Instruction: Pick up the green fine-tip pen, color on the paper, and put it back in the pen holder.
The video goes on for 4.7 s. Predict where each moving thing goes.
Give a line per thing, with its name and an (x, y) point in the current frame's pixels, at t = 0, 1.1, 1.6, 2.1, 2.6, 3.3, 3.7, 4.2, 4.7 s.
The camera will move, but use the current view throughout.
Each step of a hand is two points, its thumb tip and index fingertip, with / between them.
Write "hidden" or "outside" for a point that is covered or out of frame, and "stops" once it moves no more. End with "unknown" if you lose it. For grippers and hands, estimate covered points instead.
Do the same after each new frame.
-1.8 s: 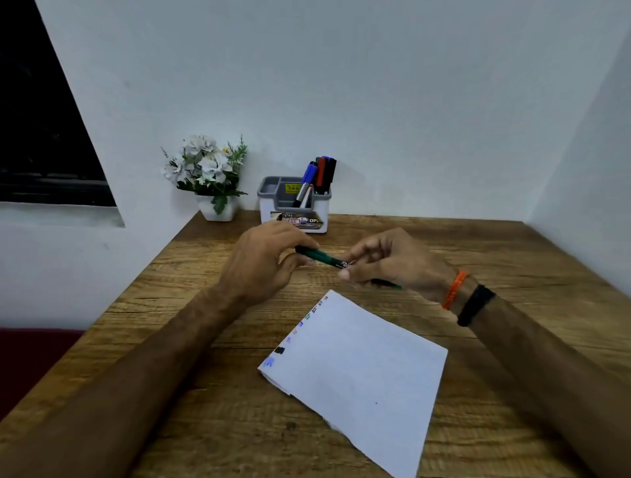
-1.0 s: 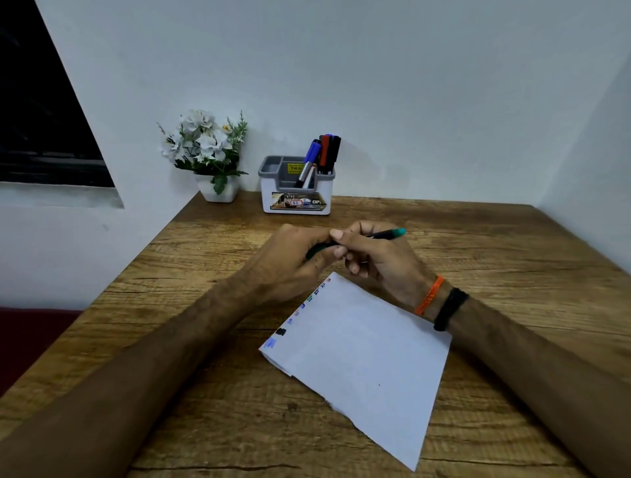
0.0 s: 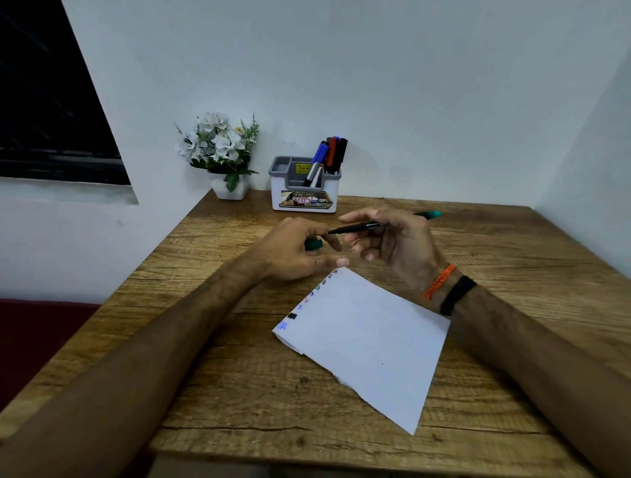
black fine-tip pen with green end: (383, 223) (343, 280) (338, 285) (339, 285) (342, 282) (332, 277) (332, 278) (334, 279) (354, 264)
green pen cap: (313, 243) (294, 271) stops
left hand: (349, 257)/(341, 247) (304, 309)/(329, 285) (302, 309)/(329, 286) (303, 309)/(328, 286) (303, 310)/(329, 289) (299, 308)/(326, 290) (302, 310)/(328, 290) (303, 310)/(328, 289) (308, 314)/(323, 298)
right hand: (369, 213)/(342, 221) (308, 303)/(303, 315) (303, 307)/(299, 317) (304, 309)/(298, 317) (305, 304)/(298, 309) (297, 298)/(300, 314) (299, 299)/(301, 312) (299, 301)/(303, 315) (315, 281)/(318, 299)

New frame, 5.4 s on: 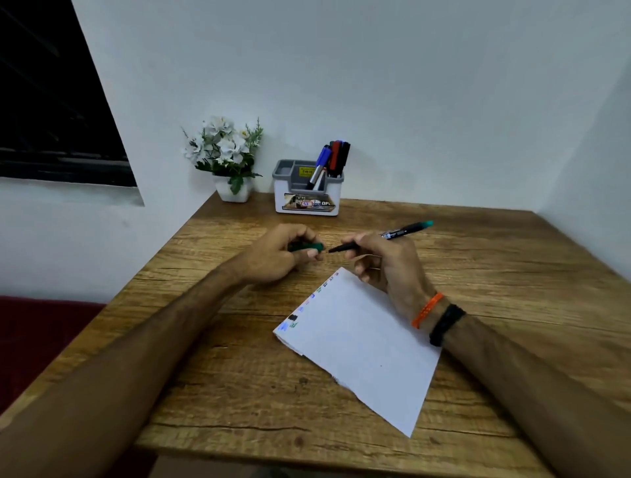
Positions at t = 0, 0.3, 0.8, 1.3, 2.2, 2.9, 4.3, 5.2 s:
black fine-tip pen with green end: (382, 237) (384, 234) (372, 238) (362, 240) (348, 243) (337, 233) (348, 136) (336, 171)
green pen cap: (306, 246) (308, 242) (313, 242) (313, 239) (312, 242) (330, 189) (358, 105) (342, 153)
left hand: (313, 253)/(322, 250) (316, 246)/(324, 238) (321, 247)/(328, 239) (321, 245)/(327, 239) (319, 243)/(325, 241) (331, 208)/(311, 182) (317, 229)/(287, 217) (316, 229)/(287, 220)
right hand: (357, 235)/(344, 243) (361, 231)/(358, 235) (358, 231)/(343, 235) (364, 231)/(351, 233) (357, 238)/(358, 244) (333, 249)/(344, 196) (342, 147)/(363, 87) (345, 176)/(347, 129)

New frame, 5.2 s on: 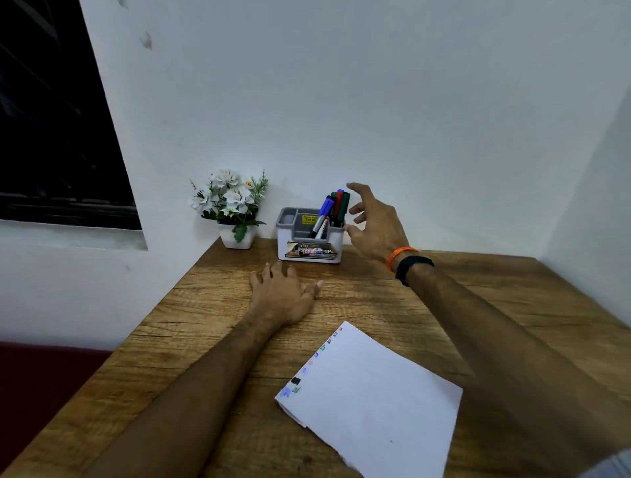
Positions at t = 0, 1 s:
white paper with colored marks: (375, 405) (361, 349)
left hand: (319, 279)/(290, 268) (287, 299)/(287, 302)
right hand: (347, 227)/(349, 184) (363, 332)/(360, 318)

